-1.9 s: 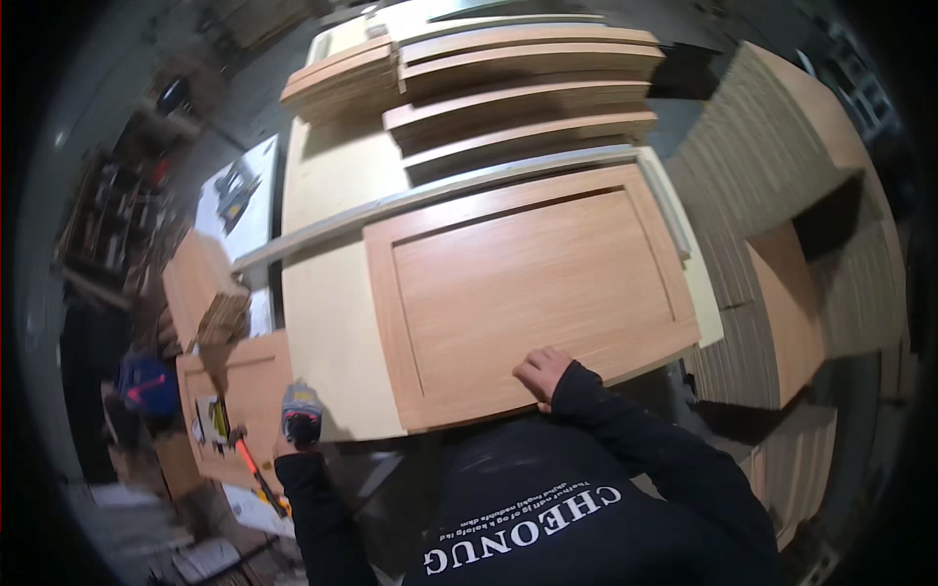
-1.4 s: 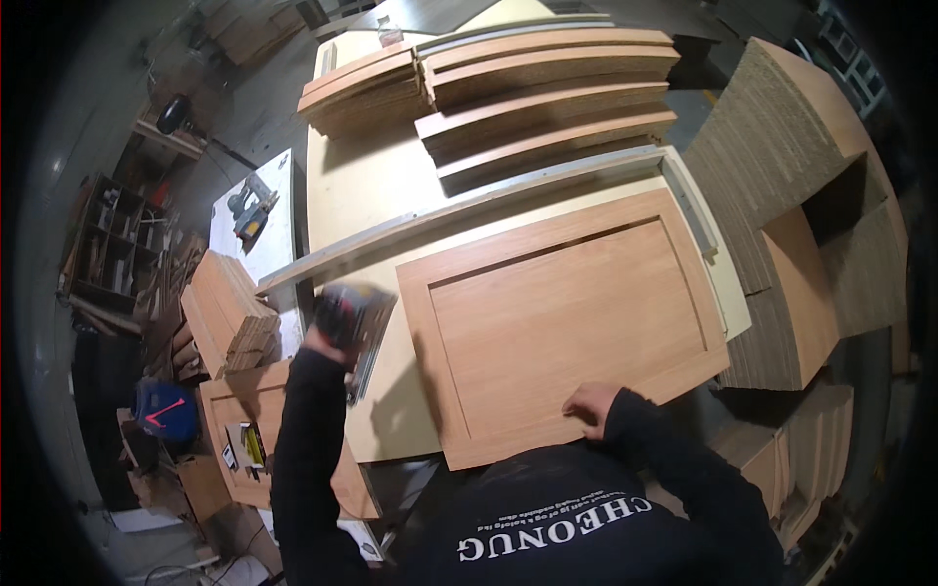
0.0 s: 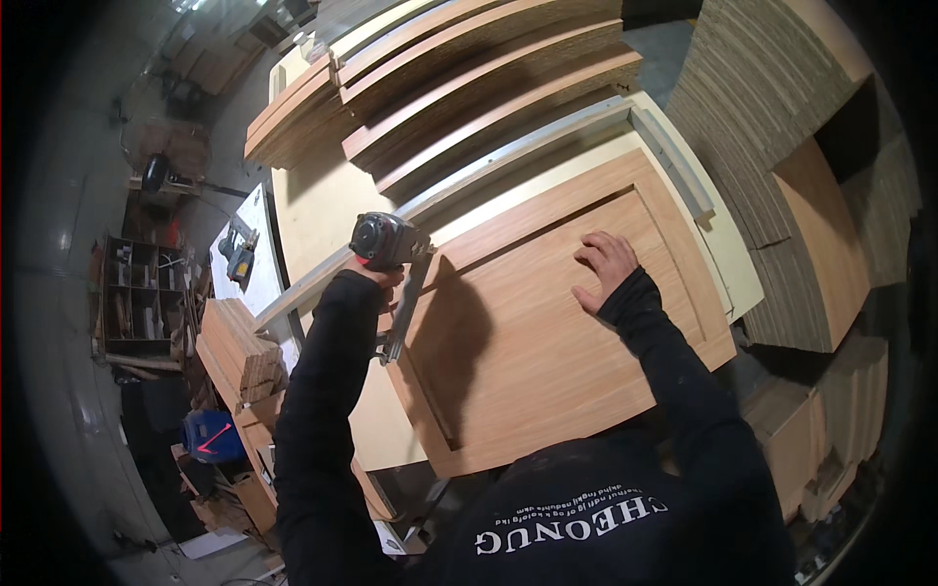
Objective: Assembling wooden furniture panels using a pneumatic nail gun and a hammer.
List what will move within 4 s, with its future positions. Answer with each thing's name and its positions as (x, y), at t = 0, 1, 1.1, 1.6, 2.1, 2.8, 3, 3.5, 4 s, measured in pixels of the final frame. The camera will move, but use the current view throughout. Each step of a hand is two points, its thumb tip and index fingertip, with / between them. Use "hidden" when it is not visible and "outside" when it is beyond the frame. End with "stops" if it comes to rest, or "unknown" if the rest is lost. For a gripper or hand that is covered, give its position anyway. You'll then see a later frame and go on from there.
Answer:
grey and red pneumatic nail gun: (393, 256) (504, 185) (511, 183) (531, 180) (612, 133) (624, 134) (548, 168) (307, 428) (305, 434)
left hand: (401, 278)/(396, 268) (481, 215)/(487, 188) (490, 210)/(494, 195) (499, 213)/(508, 188) (581, 158)/(576, 153) (600, 162)/(592, 159) (525, 210)/(522, 191) (339, 428)/(322, 422) (314, 444)/(320, 437)
right hand: (582, 288)/(585, 257) (576, 293)/(582, 260) (573, 292)/(581, 263) (572, 294)/(577, 263) (565, 292)/(569, 257) (569, 294)/(571, 261) (552, 295)/(555, 255) (582, 283)/(583, 249) (530, 454)/(515, 412)

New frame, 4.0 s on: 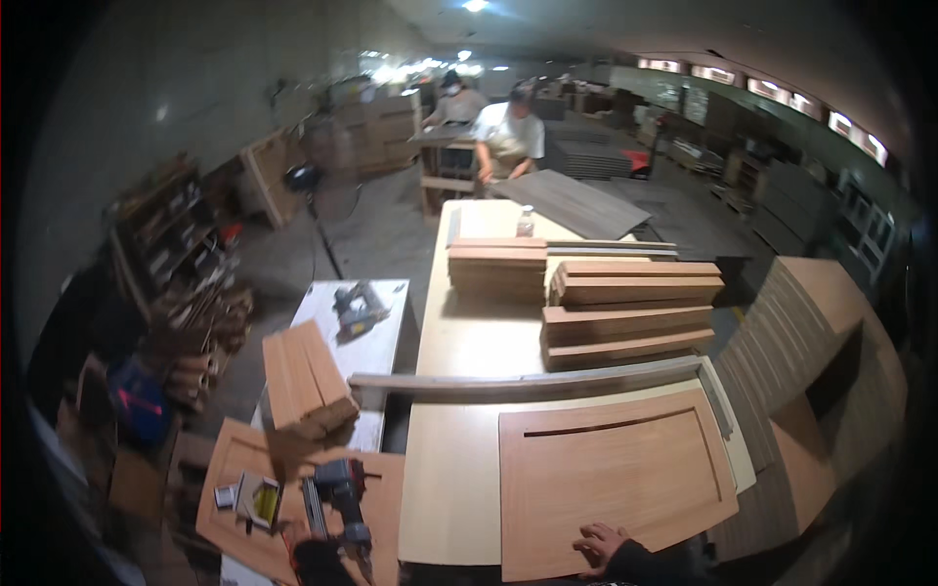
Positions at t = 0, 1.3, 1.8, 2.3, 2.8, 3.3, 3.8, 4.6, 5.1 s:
orange-handled claw hammer: (290, 549) (725, 488) (713, 496) (697, 499) (565, 535) (604, 543) (819, 378) (840, 340) (850, 338)
framed wooden door panel: (616, 481) (603, 472) (613, 469) (609, 470) (591, 468) (615, 470) (694, 406) (685, 394) (684, 393)
left hand: (322, 513)/(327, 511) (693, 512)/(690, 499) (683, 517)/(685, 505) (670, 521)/(667, 516) (552, 555)/(539, 540) (572, 551)/(564, 555) (749, 418)/(736, 386) (773, 359)/(775, 338) (784, 358)/(786, 331)
right hand: (580, 578)/(576, 544) (690, 515)/(690, 512) (689, 511)/(690, 515) (685, 511)/(689, 515) (685, 526)/(685, 505) (703, 526)/(699, 508) (789, 389)/(792, 372) (778, 366)/(784, 354) (775, 370)/(778, 354)

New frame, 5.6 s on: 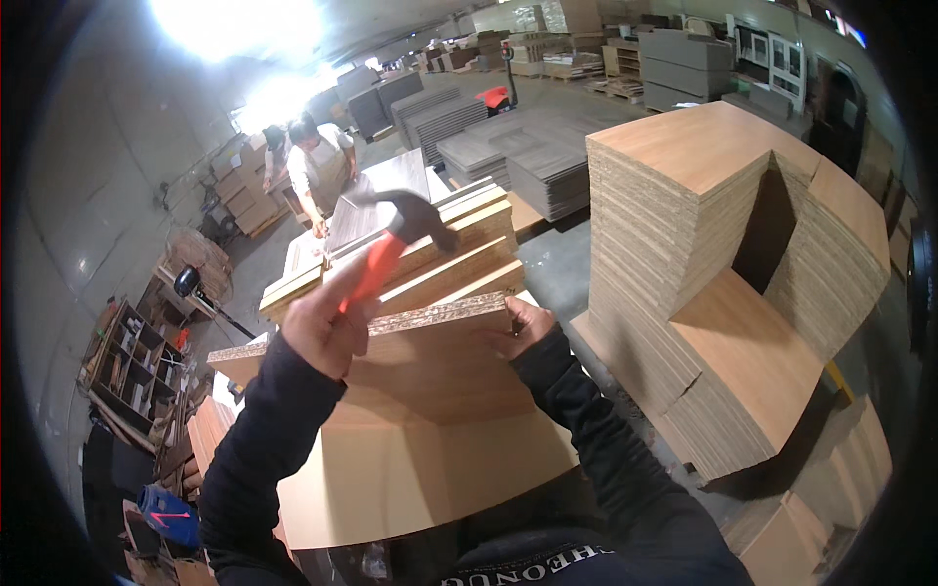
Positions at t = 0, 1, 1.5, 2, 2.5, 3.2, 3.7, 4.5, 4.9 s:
orange-handled claw hammer: (380, 262) (275, 323) (257, 343) (216, 343) (221, 430) outside outside (348, 522) (365, 515)
framed wooden door panel: (410, 374) (402, 368) (405, 369) (400, 374) (404, 394) (421, 457) stops
left hand: (372, 306)/(374, 258) (269, 350)/(255, 309) (250, 363)/(240, 331) (222, 365)/(210, 341) (232, 443)/(228, 431) outside/(298, 582) outside (361, 526)/(361, 512) (368, 522)/(369, 510)
right hand: (480, 332)/(490, 315) (489, 329)/(498, 311) (495, 325)/(501, 305) (500, 330)/(504, 307) (520, 384)/(527, 361) (474, 541)/(460, 506) (415, 533)/(391, 514) (437, 545)/(418, 524) (434, 547)/(417, 525)

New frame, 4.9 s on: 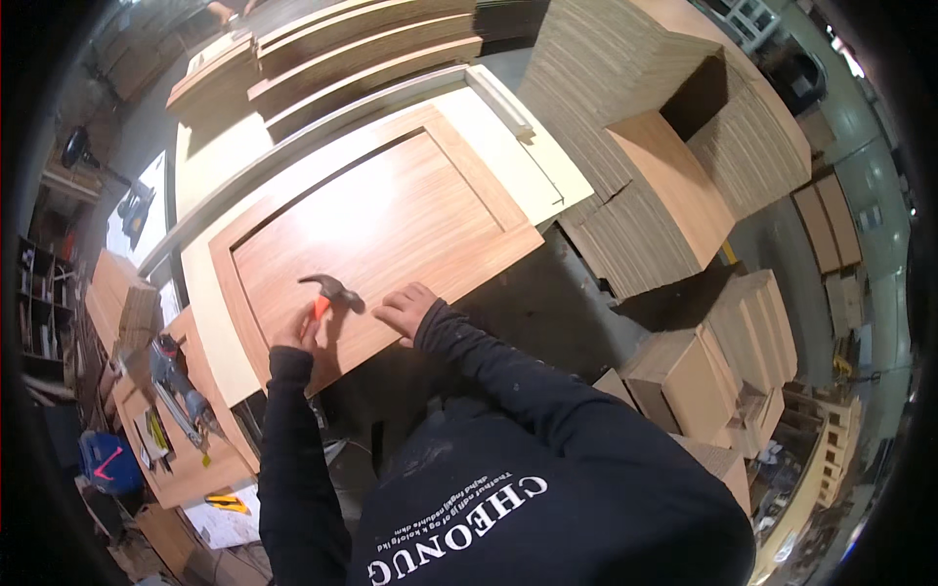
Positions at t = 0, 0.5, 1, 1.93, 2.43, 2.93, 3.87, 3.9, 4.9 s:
orange-handled claw hammer: (321, 306) (350, 291) (172, 390) (201, 373) (201, 373) (201, 373) hidden hidden hidden
framed wooden door panel: (374, 242) (374, 242) (331, 259) (384, 273) (378, 272) (415, 157) (253, 103) (255, 101) (270, 110)
left hand: (319, 324)/(316, 309) (341, 301)/(342, 290) (205, 372)/(194, 364) (293, 392)/(258, 388) (290, 391)/(258, 390) (331, 335)/(328, 340) (49, 326)/(42, 312) unknown
right hand: (405, 338)/(384, 308) (475, 295)/(469, 256) (383, 364)/(370, 326) (527, 247)/(530, 233) (519, 246)/(521, 233) (605, 22)/(600, 11) unknown

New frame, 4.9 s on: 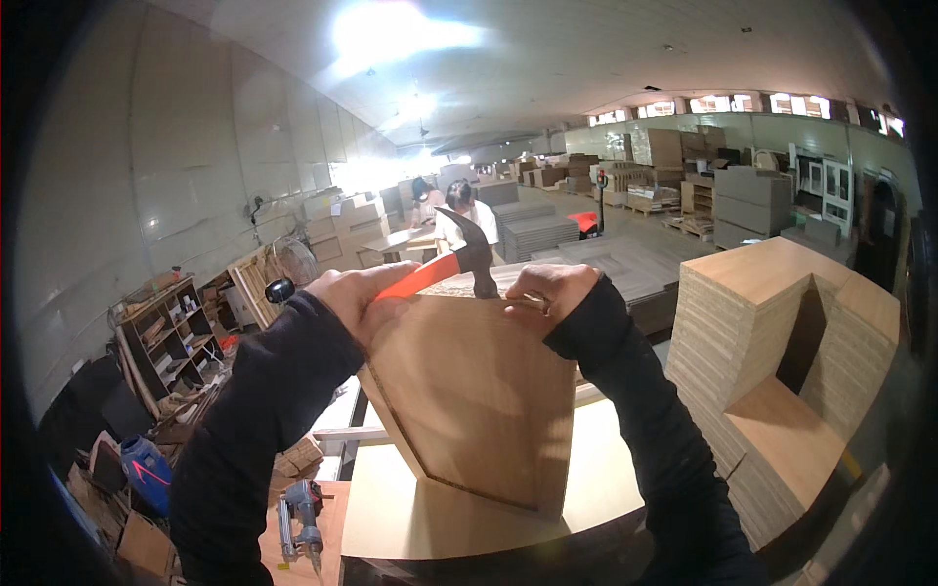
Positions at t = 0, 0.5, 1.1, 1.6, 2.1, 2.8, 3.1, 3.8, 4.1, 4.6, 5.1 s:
orange-handled claw hammer: (421, 277) (430, 270) (445, 279) (292, 464) (379, 504) hidden hidden hidden (408, 490) stops
framed wooden door panel: (472, 403) (478, 397) (480, 403) (466, 396) (470, 376) (686, 413) (763, 463) (778, 461) (768, 472) (782, 432) (776, 431)
left hand: (409, 305)/(410, 265) (401, 291)/(409, 245) (434, 310)/(442, 262) (306, 476)/(303, 467) (405, 564)/(399, 557) (576, 514)/(583, 511) (630, 491)/(620, 490) (729, 456)/(720, 451) (709, 469)/(679, 462) (742, 449)/(719, 451) (735, 447)/(707, 449)
right hand: (514, 314)/(524, 295) (512, 309)/(537, 261) (522, 312)/(546, 260) (520, 292)/(521, 279) (515, 290)/(520, 256) (814, 378)/(815, 361) (827, 485)/(830, 491) (802, 570)/(805, 573) (800, 551)/(813, 555) (806, 523)/(802, 537) (802, 522)/(801, 530)

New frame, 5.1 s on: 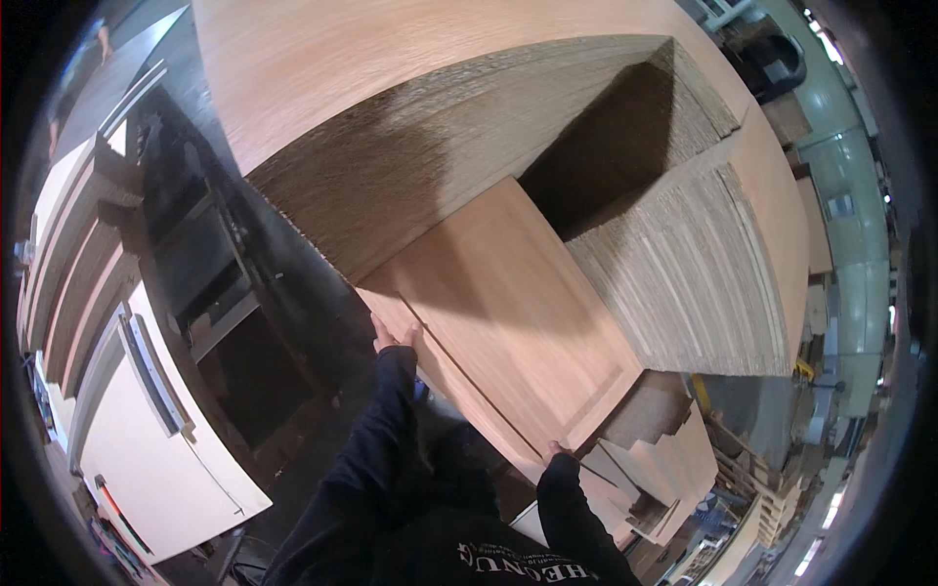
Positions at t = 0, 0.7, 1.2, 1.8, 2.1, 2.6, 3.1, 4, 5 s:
framed wooden door panel: (498, 325) (479, 320) (539, 336) (555, 351) (404, 499) stops
plain wooden panel: hidden hidden hidden hidden hidden outside outside outside (171, 484)
left hand: (417, 326)/(368, 317) (389, 321)/(344, 311) (387, 357)/(382, 339) (455, 402)/(458, 391) (290, 484)/(276, 458) (197, 529)/(188, 521) outside outside (214, 535)/(220, 524)
right hand: (551, 441)/(552, 448) (538, 449)/(544, 449) (515, 425)/(525, 422) (556, 404)/(555, 397) (405, 390)/(404, 375) (299, 448)/(295, 435) (236, 547)/(236, 542) outside (279, 455)/(285, 438)

